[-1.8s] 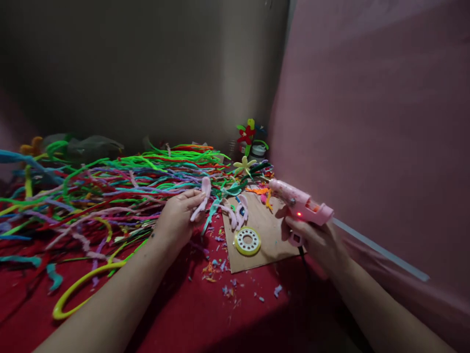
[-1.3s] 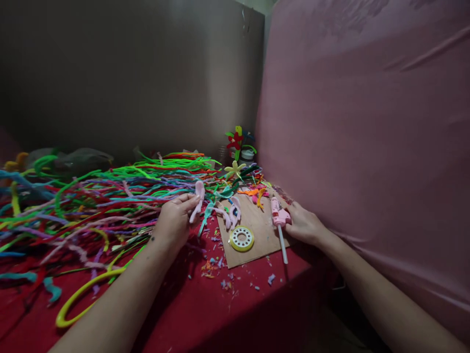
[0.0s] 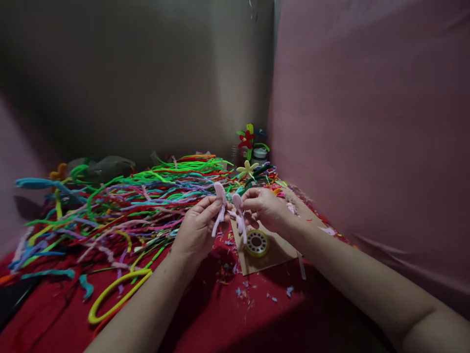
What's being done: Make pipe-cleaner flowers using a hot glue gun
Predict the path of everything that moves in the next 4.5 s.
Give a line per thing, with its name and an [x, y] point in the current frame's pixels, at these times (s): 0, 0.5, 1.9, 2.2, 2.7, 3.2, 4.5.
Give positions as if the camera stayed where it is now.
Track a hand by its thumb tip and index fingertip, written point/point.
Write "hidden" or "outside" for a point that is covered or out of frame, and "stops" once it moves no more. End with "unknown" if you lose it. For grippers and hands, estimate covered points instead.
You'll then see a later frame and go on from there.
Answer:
pink pipe-cleaner petal: [220, 192] [220, 194] [228, 199] stops
left hand: [226, 202]/[225, 203] [228, 203]/[227, 205] [230, 209]/[227, 215] [230, 210]/[229, 216] [232, 211]/[231, 216] [228, 210]/[227, 215] [232, 209]/[229, 213]
right hand: [240, 208]/[244, 205] [231, 212]/[234, 210] [236, 204]/[240, 199] [236, 205]/[241, 199] [234, 206]/[239, 199] [232, 208]/[232, 200] [235, 217]/[232, 220]

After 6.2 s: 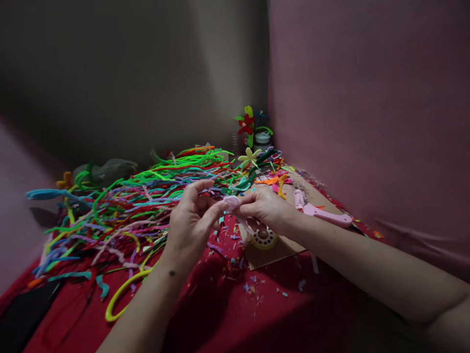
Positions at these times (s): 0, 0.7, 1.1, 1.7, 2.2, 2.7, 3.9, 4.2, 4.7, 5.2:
pink pipe-cleaner petal: [230, 203] [228, 203] [224, 203] [224, 210] [229, 210] [230, 207] [229, 194] [227, 191] [240, 189] [242, 181]
pink pipe-cleaner petal: [234, 201] [231, 200] [228, 201] [228, 208] [233, 207] [233, 205] [232, 192] [231, 189] [244, 186] [247, 179]
right hand: [236, 214]/[240, 222] [236, 215]/[242, 224] [240, 215]/[234, 225] [237, 218]/[236, 229] [241, 220]/[243, 228] [241, 215]/[241, 225] [241, 197]/[242, 210] [242, 188]/[232, 189] [251, 189]/[240, 190] [243, 192]/[235, 198]

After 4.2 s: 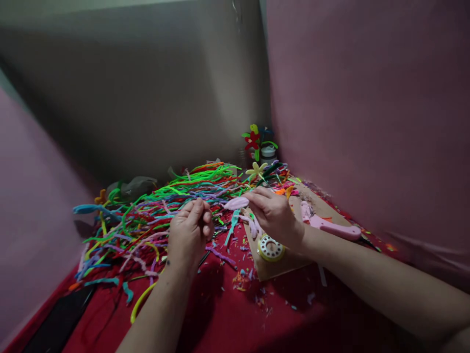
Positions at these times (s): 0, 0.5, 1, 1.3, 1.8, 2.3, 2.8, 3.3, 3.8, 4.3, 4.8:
pink pipe-cleaner petal: [236, 204] [247, 202] [249, 194] [247, 197] [250, 194] [245, 201] [236, 212] [240, 214] [236, 214] stops
pink pipe-cleaner petal: [239, 202] [250, 199] [253, 193] [252, 195] [254, 191] [248, 198] [239, 211] [242, 211] [238, 212] stops
left hand: [207, 200]/[207, 208] [226, 210]/[222, 207] [231, 210]/[231, 216] [229, 208]/[229, 222] [235, 216]/[231, 222] [244, 218]/[239, 210] [244, 221]/[244, 230] [247, 222]/[246, 225] [250, 222]/[246, 222] [249, 223]/[247, 227] [242, 221]/[243, 220]
right hand: [249, 201]/[240, 202] [256, 202]/[247, 204] [249, 205]/[243, 210] [249, 207]/[243, 212] [251, 203]/[243, 205] [248, 210]/[245, 215] [246, 219]/[251, 217] [246, 219]/[252, 219] [246, 220]/[252, 218] [246, 222]/[251, 216] [248, 220]/[250, 208]

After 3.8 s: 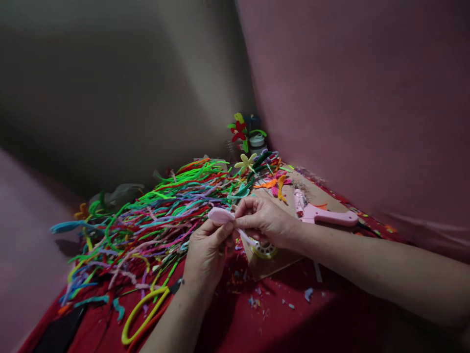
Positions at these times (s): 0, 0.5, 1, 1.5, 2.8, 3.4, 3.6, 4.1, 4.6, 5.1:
pink pipe-cleaner petal: [220, 216] [219, 217] [217, 219] [227, 225] [212, 211] [230, 215] [233, 221] stops
pink pipe-cleaner petal: [223, 214] [222, 214] [220, 217] [231, 224] [216, 208] [233, 214] [236, 220] stops
left hand: [237, 223]/[234, 222] [236, 224]/[235, 229] [228, 224]/[229, 222] [221, 230]/[227, 223] [217, 220]/[218, 222] [238, 230]/[237, 235] [239, 233]/[239, 236] stops
right hand: [231, 222]/[240, 218] [230, 224]/[238, 216] [232, 222]/[235, 209] [242, 229]/[236, 228] [248, 210]/[240, 203] [234, 212]/[230, 201] [236, 212]/[232, 210] [241, 210]/[234, 211] stops

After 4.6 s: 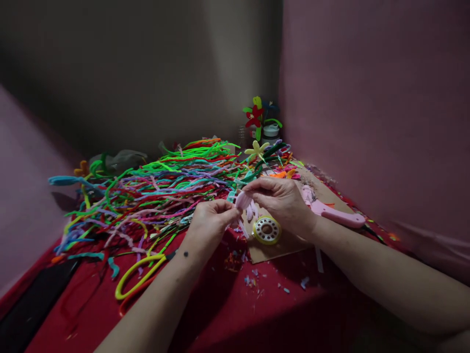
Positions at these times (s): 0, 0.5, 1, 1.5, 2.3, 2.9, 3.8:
pink pipe-cleaner petal: [242, 200] [243, 200] [225, 189] [226, 198] [232, 205] [222, 199] [229, 205]
pink pipe-cleaner petal: [245, 200] [246, 200] [229, 188] [230, 197] hidden hidden [232, 203]
pink pipe-cleaner petal: [249, 213] [249, 213] [249, 213] [249, 213] [249, 213] [249, 213] [248, 203]
pink pipe-cleaner petal: [255, 209] [255, 209] [255, 209] [256, 207] [255, 199] [257, 188] hidden
left hand: [243, 212]/[243, 219] [243, 212]/[243, 220] [232, 202]/[233, 205] [230, 205]/[221, 205] [227, 201]/[232, 199] [220, 178]/[224, 191] [220, 185]/[221, 182]
right hand: [251, 193]/[243, 194] [250, 194]/[244, 194] [251, 186]/[248, 175] [258, 208]/[252, 214] [257, 205]/[254, 200] [256, 192]/[259, 201] [250, 206]/[254, 204]

